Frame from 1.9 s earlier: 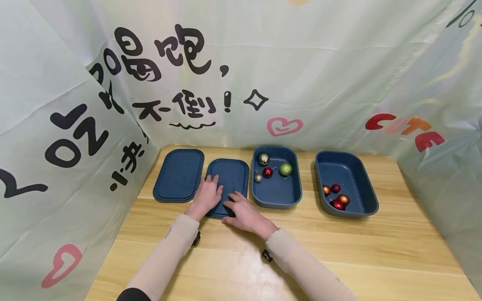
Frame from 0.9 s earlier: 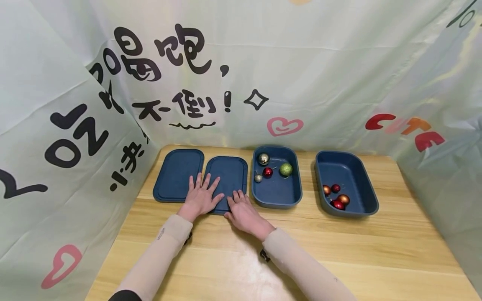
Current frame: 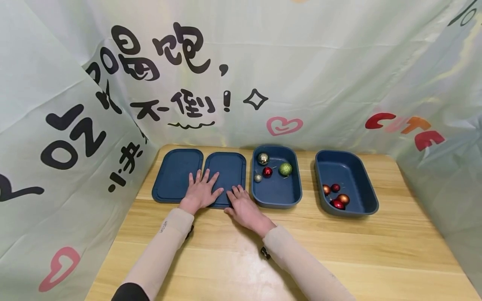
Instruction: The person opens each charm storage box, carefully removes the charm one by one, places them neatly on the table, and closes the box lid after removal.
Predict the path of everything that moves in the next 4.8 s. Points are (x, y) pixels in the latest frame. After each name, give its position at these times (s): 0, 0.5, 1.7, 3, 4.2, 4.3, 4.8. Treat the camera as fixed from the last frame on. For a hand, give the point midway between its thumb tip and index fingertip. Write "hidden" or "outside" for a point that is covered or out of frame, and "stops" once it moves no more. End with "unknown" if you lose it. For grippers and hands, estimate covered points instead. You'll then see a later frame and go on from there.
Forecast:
small pale gold bauble: (258, 178) (258, 178) hidden (259, 178) (270, 180) (270, 182) (269, 194)
left hand: (223, 180) (238, 171) (259, 169) unknown
right hand: (229, 201) (247, 193) (263, 178) (263, 178) (275, 183) (275, 185) (274, 196)

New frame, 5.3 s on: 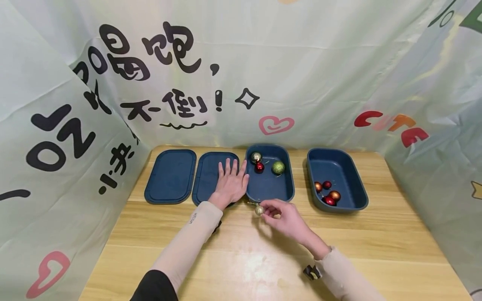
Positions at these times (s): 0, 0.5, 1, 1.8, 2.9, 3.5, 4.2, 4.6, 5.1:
small pale gold bauble: (259, 210) (257, 220) (256, 223) stops
right hand: (265, 213) (262, 225) (260, 227) (260, 227) (261, 226) (270, 200) (267, 166) stops

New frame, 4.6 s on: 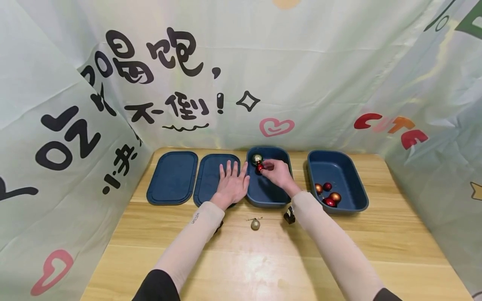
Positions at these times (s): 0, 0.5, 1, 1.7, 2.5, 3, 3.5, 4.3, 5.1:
shiny red bauble: (260, 169) (260, 168) (260, 168) (259, 169) (262, 171) (266, 179) (268, 192) (272, 214) (274, 225)
right hand: (266, 166) (265, 167) (264, 168) (263, 169) (267, 172) (270, 181) (272, 195) (277, 218) (279, 230)

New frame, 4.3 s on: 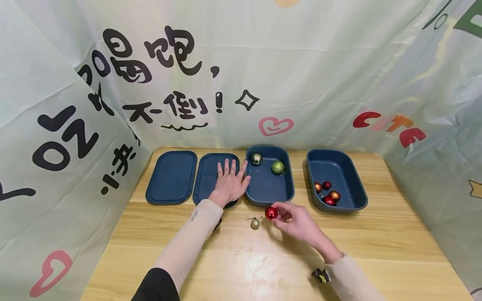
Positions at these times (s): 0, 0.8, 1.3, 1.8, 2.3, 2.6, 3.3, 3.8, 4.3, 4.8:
shiny red bauble: (271, 213) (273, 224) stops
right hand: (276, 217) (279, 229) (279, 229) (279, 229) (279, 229) (280, 227) (282, 203) (274, 173) (269, 160) (266, 156)

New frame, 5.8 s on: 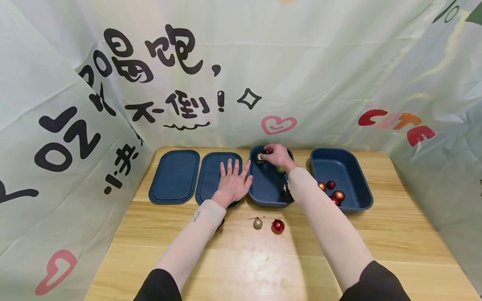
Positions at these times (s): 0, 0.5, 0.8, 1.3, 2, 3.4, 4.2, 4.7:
large shiny gold bauble: (260, 158) (259, 158) (257, 160) (259, 157) (267, 165) (295, 204) (299, 221) (298, 223)
right hand: (266, 152) (263, 157) (262, 159) (264, 158) (273, 165) (304, 207) (308, 224) (307, 226)

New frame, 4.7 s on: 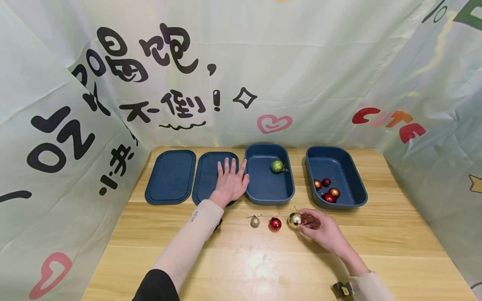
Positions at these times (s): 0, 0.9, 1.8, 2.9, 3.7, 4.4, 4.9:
green glitter bauble: (277, 166) (277, 166) (277, 166) (277, 165) (275, 165) (265, 171) (267, 169)
right hand: (303, 223) (304, 221) (304, 212) (281, 162) (277, 164) (270, 171) (272, 168)

